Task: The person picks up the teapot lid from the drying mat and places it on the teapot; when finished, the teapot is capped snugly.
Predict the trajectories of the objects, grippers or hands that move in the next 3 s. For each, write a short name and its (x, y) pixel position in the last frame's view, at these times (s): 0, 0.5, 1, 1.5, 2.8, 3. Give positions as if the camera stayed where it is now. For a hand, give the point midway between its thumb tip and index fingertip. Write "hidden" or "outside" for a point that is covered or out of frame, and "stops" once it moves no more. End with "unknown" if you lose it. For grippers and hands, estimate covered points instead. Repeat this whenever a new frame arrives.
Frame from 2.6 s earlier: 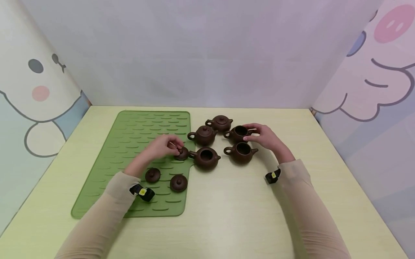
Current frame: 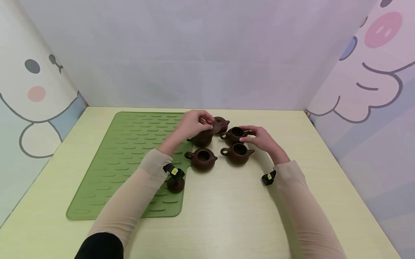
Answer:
brown clay teapot lid: (213, 127) (223, 126) (231, 128) (237, 129) (240, 132) (239, 132)
left hand: (213, 125) (222, 123) (231, 124) (238, 125) (238, 129) (236, 130)

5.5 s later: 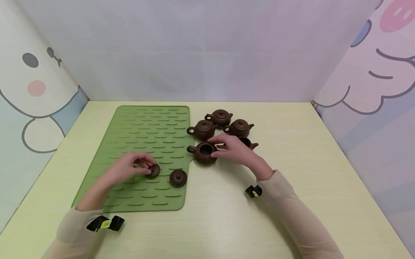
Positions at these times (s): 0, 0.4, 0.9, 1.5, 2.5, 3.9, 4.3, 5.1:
brown clay teapot lid: (152, 170) (152, 170) (159, 164) (176, 154) (203, 148) stops
left hand: (151, 169) (150, 171) (155, 164) (173, 155) (201, 147) (189, 158) (181, 171) (178, 177)

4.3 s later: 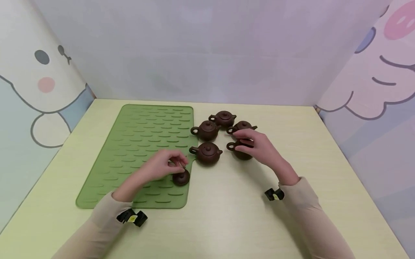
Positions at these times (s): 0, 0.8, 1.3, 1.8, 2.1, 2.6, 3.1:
brown clay teapot lid: (181, 177) (181, 177) (185, 174) (211, 154) (229, 145) (244, 144) (247, 144)
left hand: (184, 170) (181, 176) (185, 173) (210, 154) (230, 144) (246, 140) (249, 140)
right hand: (236, 142) (249, 145) stops

